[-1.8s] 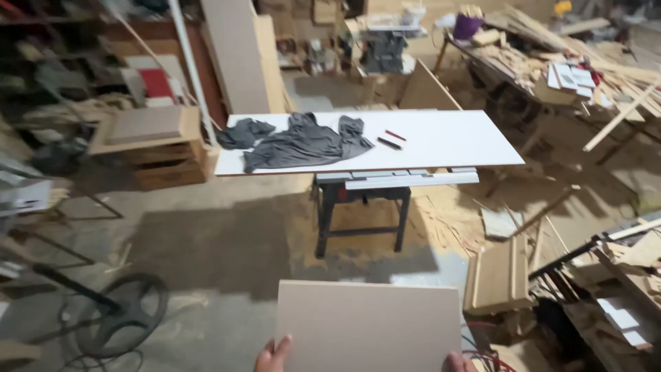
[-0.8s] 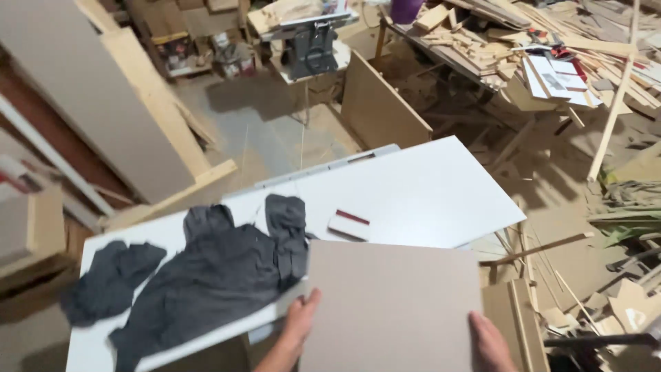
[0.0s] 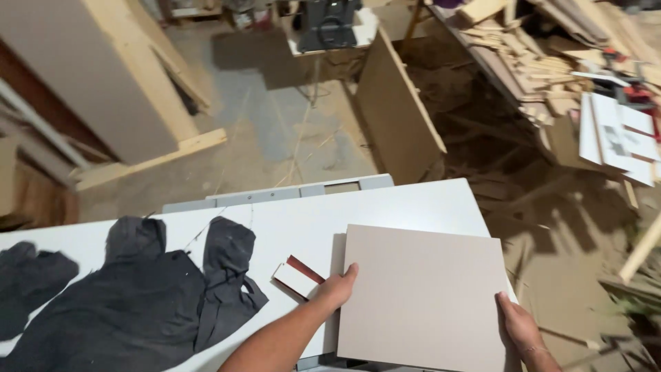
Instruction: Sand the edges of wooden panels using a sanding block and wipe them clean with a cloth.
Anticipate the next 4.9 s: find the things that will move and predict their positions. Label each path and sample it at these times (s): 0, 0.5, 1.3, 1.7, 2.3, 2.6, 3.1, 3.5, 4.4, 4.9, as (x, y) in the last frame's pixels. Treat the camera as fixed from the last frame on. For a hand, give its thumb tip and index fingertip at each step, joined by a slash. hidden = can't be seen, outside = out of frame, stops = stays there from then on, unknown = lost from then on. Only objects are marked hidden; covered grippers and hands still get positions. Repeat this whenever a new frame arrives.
stack of beige wooden panels: (423, 298) (377, 270) stops
beige wooden panel: hidden hidden hidden (374, 276) (373, 290) (293, 291) outside outside (46, 335) (45, 322)
sanding block: (297, 278) (297, 278) (297, 278) (297, 278) (297, 278) (297, 278) (297, 278) (297, 278) (297, 278) (257, 262)
left hand: (354, 264)/(346, 285) (312, 248)/(303, 275) (312, 264)/(298, 283) (294, 294)/(293, 313) (293, 314)/(286, 307) (178, 326)/(186, 296) outside outside (102, 334)/(86, 298) (104, 327)/(87, 287)
right hand: (501, 295)/(495, 305) (445, 249)/(441, 265) (448, 266)/(458, 275) (443, 314)/(453, 326) (441, 328)/(444, 348) (388, 349)/(391, 362) (209, 363)/outside (209, 338)/outside (244, 284)/(265, 252) (254, 274)/(262, 255)

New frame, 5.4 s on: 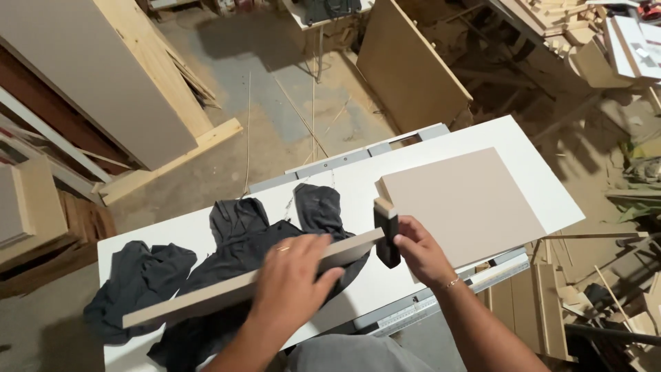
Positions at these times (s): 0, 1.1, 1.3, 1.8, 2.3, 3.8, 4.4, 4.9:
beige wooden panel: (253, 283) (278, 269) (278, 267) (282, 266) (268, 269) (258, 278) (286, 262) (281, 271)
left hand: (340, 272)/(329, 238) (351, 251)/(339, 249) (358, 250)/(340, 246) (357, 250)/(340, 243) (356, 247)/(339, 243) (350, 249)/(339, 242) (408, 235)/(375, 230) (379, 253)/(362, 246)
right hand: (395, 237)/(390, 226) (391, 242)/(392, 213) (389, 240)/(389, 216) (387, 241)/(391, 220) (386, 238)/(392, 226) (393, 240)/(396, 221) (392, 248)/(397, 232) (401, 249)/(406, 230)

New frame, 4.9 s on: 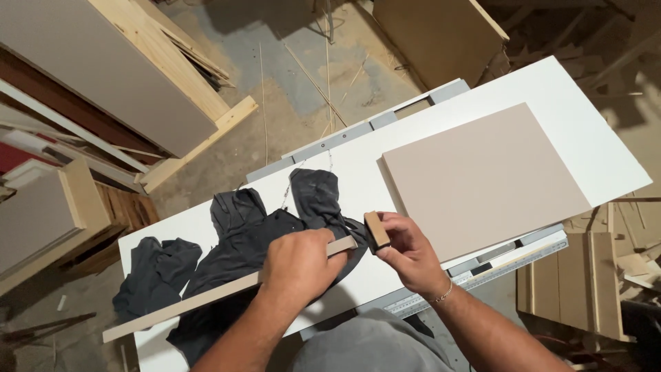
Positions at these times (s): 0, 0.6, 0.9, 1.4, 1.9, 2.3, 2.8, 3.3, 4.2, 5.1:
beige wooden panel: (233, 287) (231, 288) (237, 288) (257, 280) (245, 280) (234, 286) (233, 287) (234, 284) (238, 285) (255, 321)
sanding block: (376, 230) (372, 229) (377, 239) (378, 248) (373, 224) (354, 219) (351, 226) (373, 203) (375, 238) (375, 233)
left hand: (345, 260)/(330, 250) (344, 259)/(329, 252) (358, 243)/(331, 268) (342, 225)/(330, 247) (343, 253)/(339, 238) (347, 253)/(331, 251) (346, 254)/(324, 257) (338, 253)/(354, 233) (222, 309)/(258, 325) (236, 350)/(240, 350)
right hand: (377, 250)/(382, 229) (374, 249)/(377, 226) (383, 257)/(382, 240) (380, 266)/(380, 244) (379, 247)/(377, 224) (363, 241)/(360, 216) (361, 240)/(356, 221) (378, 224)/(378, 203) (379, 246)/(373, 224) (381, 240)/(368, 219)

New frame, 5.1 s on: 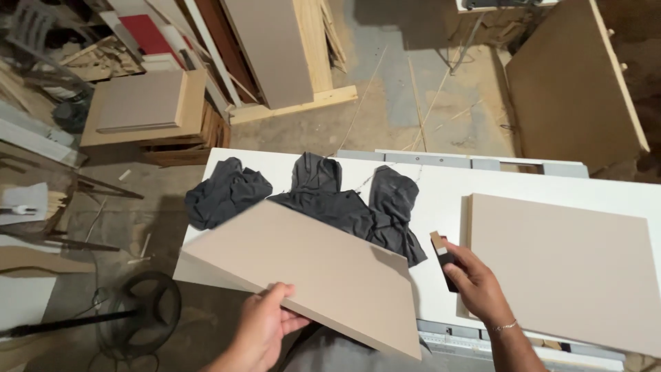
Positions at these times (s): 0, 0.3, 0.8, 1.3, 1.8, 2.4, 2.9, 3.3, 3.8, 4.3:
beige wooden panel: (315, 271) (293, 209) (279, 173) (316, 189) (320, 225) (317, 222) (312, 224) (312, 226) stops
sanding block: (444, 258) (466, 256) (449, 273) (442, 261) (459, 265) (464, 253) (460, 250) (462, 258) (456, 258) (456, 256)
left hand: (291, 285)/(293, 287) (259, 214)/(260, 224) (273, 154)/(252, 162) (308, 191)/(295, 181) (331, 234)/(322, 222) (396, 246)/(381, 233) (399, 251)/(379, 241) (396, 251)/(379, 243) (398, 256)/(381, 244) (400, 259)/(374, 244)
right hand: (448, 267)/(444, 242) (468, 259)/(469, 237) (451, 279)/(450, 255) (443, 270)/(448, 244) (459, 279)/(467, 259) (455, 266)/(470, 250) (454, 265)/(467, 251) (455, 272)/(468, 260) (449, 273)/(462, 262) (451, 273)/(461, 259)

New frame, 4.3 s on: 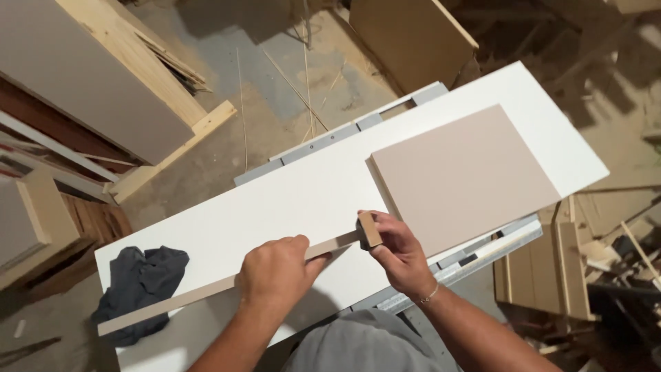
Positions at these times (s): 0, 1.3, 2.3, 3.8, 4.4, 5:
beige wooden panel: (232, 283) (235, 284) (237, 282) (229, 284) (268, 276) (250, 279)
sanding block: (369, 230) (376, 234) (370, 228) (366, 217) (425, 209) (422, 216)
left hand: (329, 259)/(298, 260) (320, 261)/(300, 259) (324, 260)/(304, 256) (360, 246)/(341, 246) (193, 310)/(164, 304) (151, 326)/(136, 310)
right hand: (373, 247)/(373, 230) (378, 247)/(380, 226) (376, 241)/(377, 220) (371, 236)/(375, 212) (425, 219)/(435, 204) (414, 221)/(433, 200)

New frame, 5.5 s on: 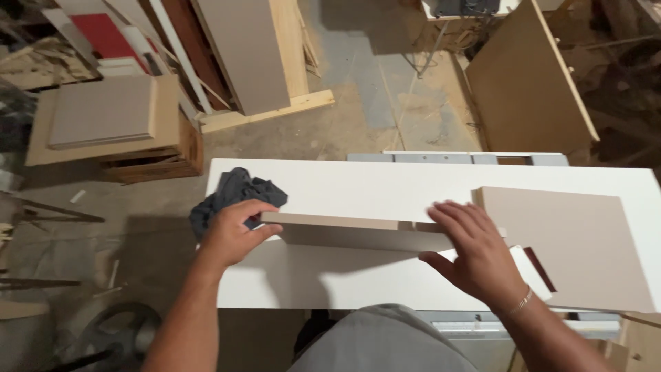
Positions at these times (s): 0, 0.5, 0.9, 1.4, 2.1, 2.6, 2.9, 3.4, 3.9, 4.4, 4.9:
beige wooden panel: (370, 231) (372, 234) (379, 238) (435, 256) (507, 228) (447, 237) (383, 225) (359, 261) (349, 262) (352, 256) (363, 263)
sanding block: (532, 272) (532, 272) (532, 272) (532, 272) (532, 272) (532, 272) (532, 272) (532, 272) (523, 264) (527, 266) (523, 315)
small dark grey cloth: (236, 198) (240, 207) (264, 240) (268, 244) (385, 224) (374, 233) (388, 186) stops
left hand: (280, 229)/(277, 210) (261, 232)/(257, 230) (295, 264)/(289, 260) (269, 257)/(260, 265) (313, 197)/(314, 209) (340, 304)/(352, 278) (325, 295)/(333, 288) (284, 295)/(280, 297) (287, 316)/(279, 316) (282, 324)/(276, 328) (295, 332)/(284, 337)
right hand: (423, 256)/(431, 213) (393, 242)/(404, 233) (404, 249)/(412, 242) (468, 273)/(486, 277) (568, 284)/(592, 301) (473, 261)/(475, 252) (415, 250)/(414, 241) (381, 317)/(380, 297) (506, 275)/(550, 252) (514, 277)/(537, 257) (500, 324)/(517, 310)

